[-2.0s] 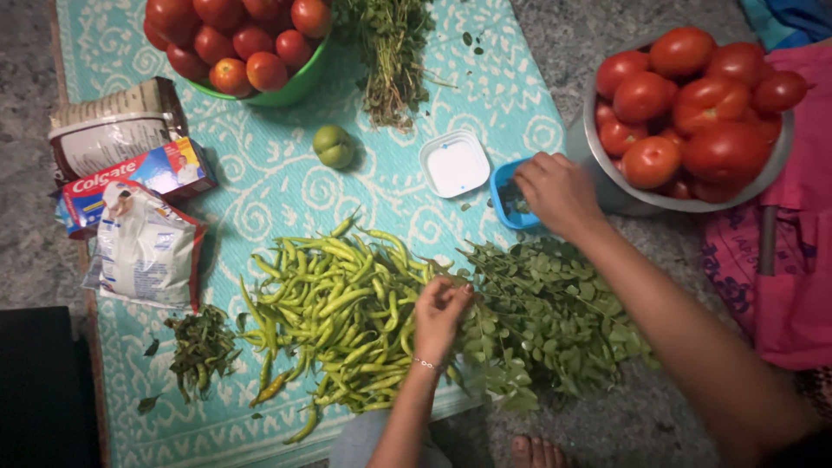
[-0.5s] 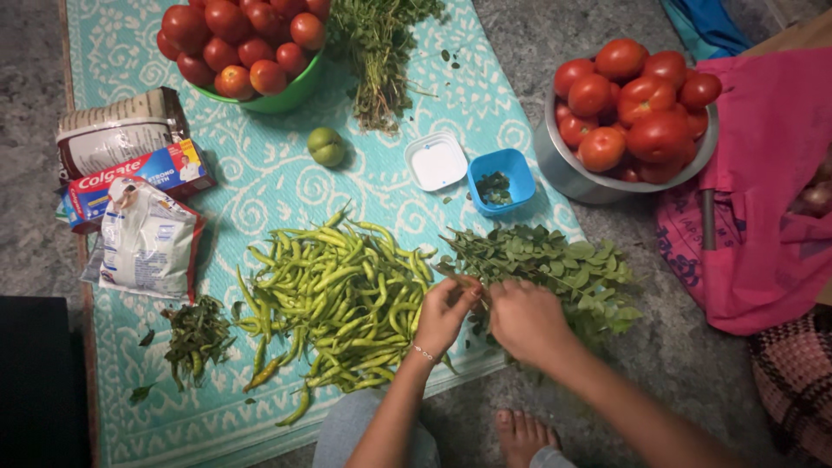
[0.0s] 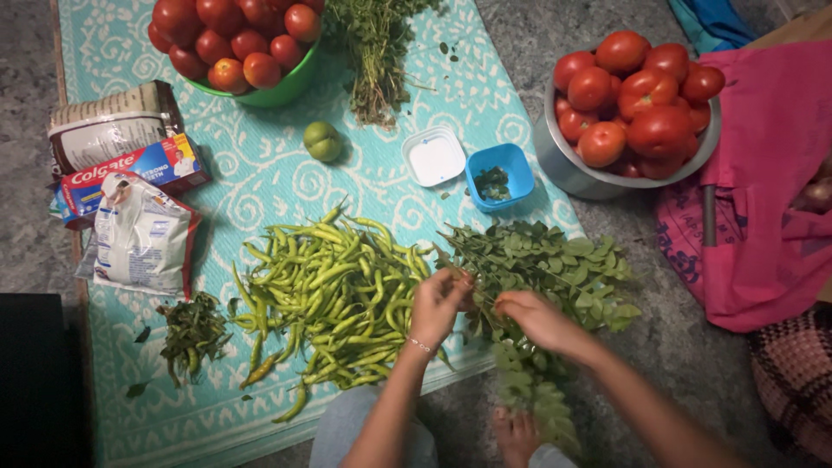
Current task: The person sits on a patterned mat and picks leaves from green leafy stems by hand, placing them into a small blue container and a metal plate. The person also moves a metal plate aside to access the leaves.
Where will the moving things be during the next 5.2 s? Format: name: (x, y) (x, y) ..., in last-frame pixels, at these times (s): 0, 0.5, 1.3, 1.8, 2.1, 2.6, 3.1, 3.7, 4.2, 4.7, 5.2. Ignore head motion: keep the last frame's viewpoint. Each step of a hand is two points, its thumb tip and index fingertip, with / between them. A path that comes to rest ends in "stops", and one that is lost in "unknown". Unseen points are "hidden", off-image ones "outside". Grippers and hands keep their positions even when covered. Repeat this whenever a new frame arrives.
single curry leaf stem: (478, 294) (465, 299) (438, 275) (432, 279) (459, 293) (488, 314) (442, 291) (425, 283) (425, 275) (439, 287) (432, 294)
left hand: (466, 280)/(469, 280) (454, 273)/(457, 273) (432, 258)/(432, 255) (429, 264)/(429, 256) (448, 275)/(450, 266) (476, 281)/(475, 274) (405, 256)/(404, 253) (412, 262)/(413, 257) (411, 253)/(410, 249) (421, 271)/(417, 261) (407, 269)/(405, 267)
right hand: (503, 307)/(496, 313) (532, 326)/(526, 337) (496, 168)/(489, 157) (497, 211)/(499, 197) (477, 323)/(475, 302) (519, 351)/(524, 349) (543, 343)/(548, 340) (492, 159)/(489, 150) (490, 212)/(492, 200) (489, 341)/(492, 330) (509, 354)/(511, 342)

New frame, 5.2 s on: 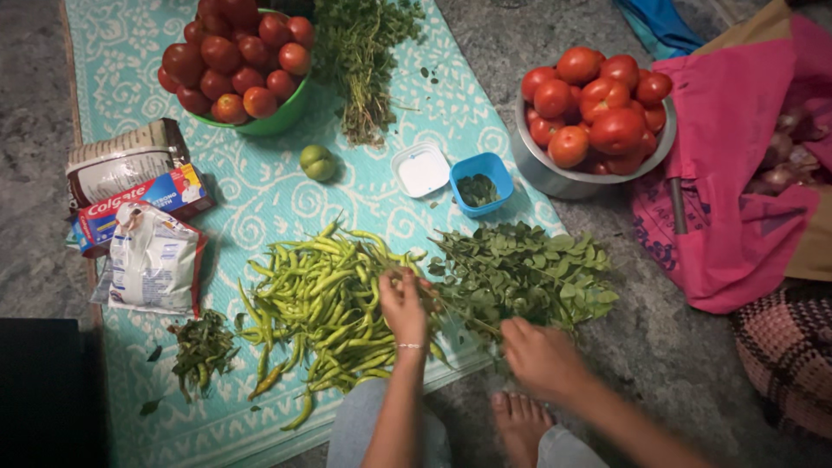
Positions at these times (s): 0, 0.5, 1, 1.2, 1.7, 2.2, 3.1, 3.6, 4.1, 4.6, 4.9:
single curry leaf stem: (434, 294) (425, 287) (439, 276) (435, 274) (440, 274) (447, 278) (442, 301) (435, 291) (432, 282) (439, 287) (435, 293)
left hand: (410, 272)/(408, 271) (386, 265)/(385, 267) (424, 259)/(421, 252) (419, 260)/(415, 252) (429, 264)/(416, 248) (443, 273)/(429, 252) (434, 276)/(433, 266) (422, 266)/(417, 252) (424, 264)/(421, 249) (428, 262)/(429, 249) (430, 267)/(434, 252)
right hand: (508, 344)/(510, 333) (564, 308)/(563, 310) (482, 170)/(479, 165) (489, 171)/(487, 170) (494, 189)/(498, 192) (477, 302)/(477, 269) (488, 324)/(490, 320) (545, 239)/(541, 245) (474, 186)/(471, 179) (473, 279)/(455, 260) (459, 310)/(460, 311)

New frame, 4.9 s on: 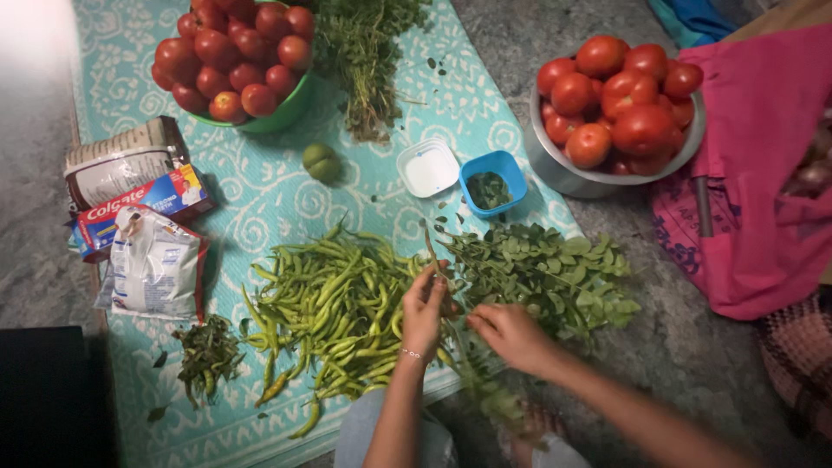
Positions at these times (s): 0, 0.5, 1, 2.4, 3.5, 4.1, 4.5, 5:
single curry leaf stem: (447, 307) (447, 304) (434, 305) (426, 285) (425, 283) (404, 266) stops
left hand: (442, 279)/(446, 262) (437, 279)/(440, 267) (409, 268)/(411, 259) (413, 266)/(405, 259) (416, 265)/(414, 263) (388, 257)/(388, 258) (387, 257)/(390, 252) (407, 259)/(399, 256)
right hand: (473, 324)/(473, 324) (469, 335)/(472, 339) (541, 367)/(535, 367) (481, 333)/(478, 314) (523, 338)/(521, 349) (500, 170)/(497, 168) (468, 184)/(471, 181) (499, 276)/(493, 262)

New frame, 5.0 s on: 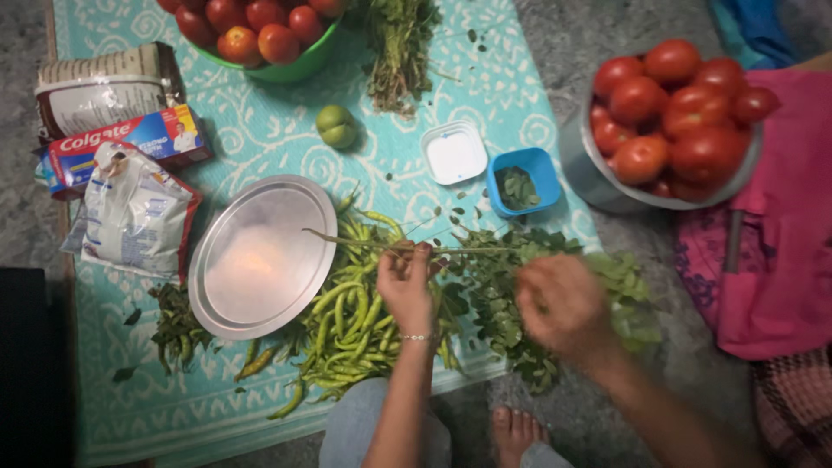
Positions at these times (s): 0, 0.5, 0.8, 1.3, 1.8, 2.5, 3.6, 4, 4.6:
round metal plate: (263, 257) (263, 257) (263, 257) (263, 257) (263, 257) (263, 257) (263, 257) (263, 257) (246, 253)
single curry leaf stem: (413, 250) (438, 277) (429, 267) (335, 258) (412, 254) (412, 269) (144, 448) (126, 362) (174, 358)
left hand: (422, 248)/(412, 244) (455, 272)/(440, 279) (444, 265)/(429, 273) (349, 251)/(340, 256) (432, 259)/(415, 258) (411, 260)/(393, 255) outside/(164, 459) (171, 372)/(142, 364) (212, 326)/(218, 328)
right hand: (529, 285)/(527, 270) (496, 306)/(493, 282) (497, 308)/(494, 295) (546, 321)/(546, 315) (496, 300)/(482, 303) (493, 334)/(492, 351) (506, 173)/(503, 162) (506, 173)/(502, 160) (549, 185)/(563, 191)

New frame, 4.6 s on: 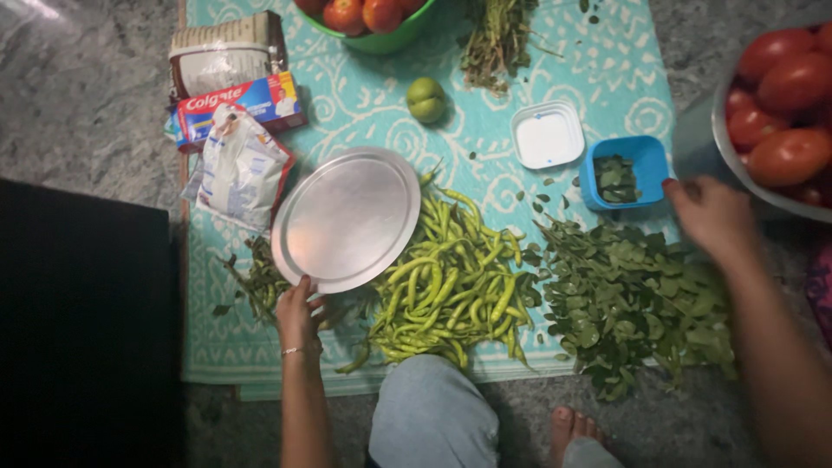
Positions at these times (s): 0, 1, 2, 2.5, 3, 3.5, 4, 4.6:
small blue container: (625, 173) (641, 154) (641, 204) (628, 203) (620, 213) (637, 94) (622, 50) (609, 35)
white plastic lid: (547, 135) (547, 135) (522, 219) (534, 210) stops
round metal plate: (346, 220) (365, 177) (401, 139) (529, 93) (580, 86) (599, 86) stops
heap of plucked curry leaves: (615, 179) (628, 161) (619, 199) (614, 219) (613, 230) (631, 122) (615, 70) (600, 92)
left hand: (306, 281)/(309, 283) (388, 256)/(382, 250) (416, 240)/(395, 222) (520, 171)/(497, 156) (539, 137)/(505, 114) (539, 155)/(506, 138) (605, 250)/(616, 246) (626, 266)/(631, 285)
right hand: (671, 188)/(687, 197) (689, 177)/(679, 176) (538, 196)/(532, 178) (661, 195)/(678, 198) (657, 219)/(651, 217) (658, 109)/(667, 97) (613, 84)/(671, 21) (624, 92)/(635, 19)

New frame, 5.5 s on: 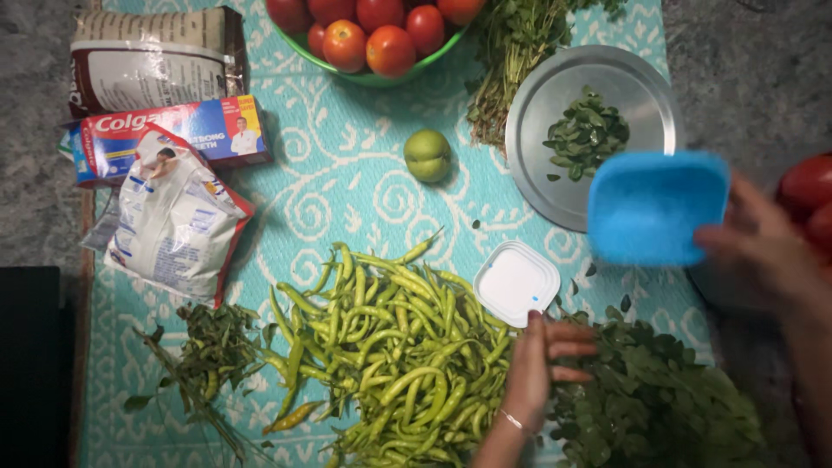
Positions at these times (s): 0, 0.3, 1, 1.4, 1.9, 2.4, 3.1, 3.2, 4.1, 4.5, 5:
small blue container: (657, 209) (604, 282) (494, 215) (504, 214) stops
bunch of curry leaf stems: (643, 396) (643, 396) (643, 396) (643, 396) (643, 396) (643, 396) (701, 434) (711, 437) outside (711, 437) (707, 447)
left hand: (529, 306)/(584, 323) (525, 306)/(526, 285) (564, 358)/(550, 316) (538, 357)/(536, 326) (529, 349)/(540, 329) (523, 357)/(543, 328) (550, 352)/(560, 336) (546, 355)/(554, 336) (533, 389)/(532, 362) (493, 368)/(508, 348) (491, 362)/(512, 331)
right hand: (699, 233)/(700, 171) (650, 304)/(639, 229) (506, 195)/(504, 184) (594, 277)/(592, 254) (653, 170)/(652, 162) (609, 336)/(631, 315) (691, 385)/(712, 363) (707, 393)/(731, 374) (805, 447)/(830, 414) (621, 358)/(644, 331) (560, 372)/(554, 359)

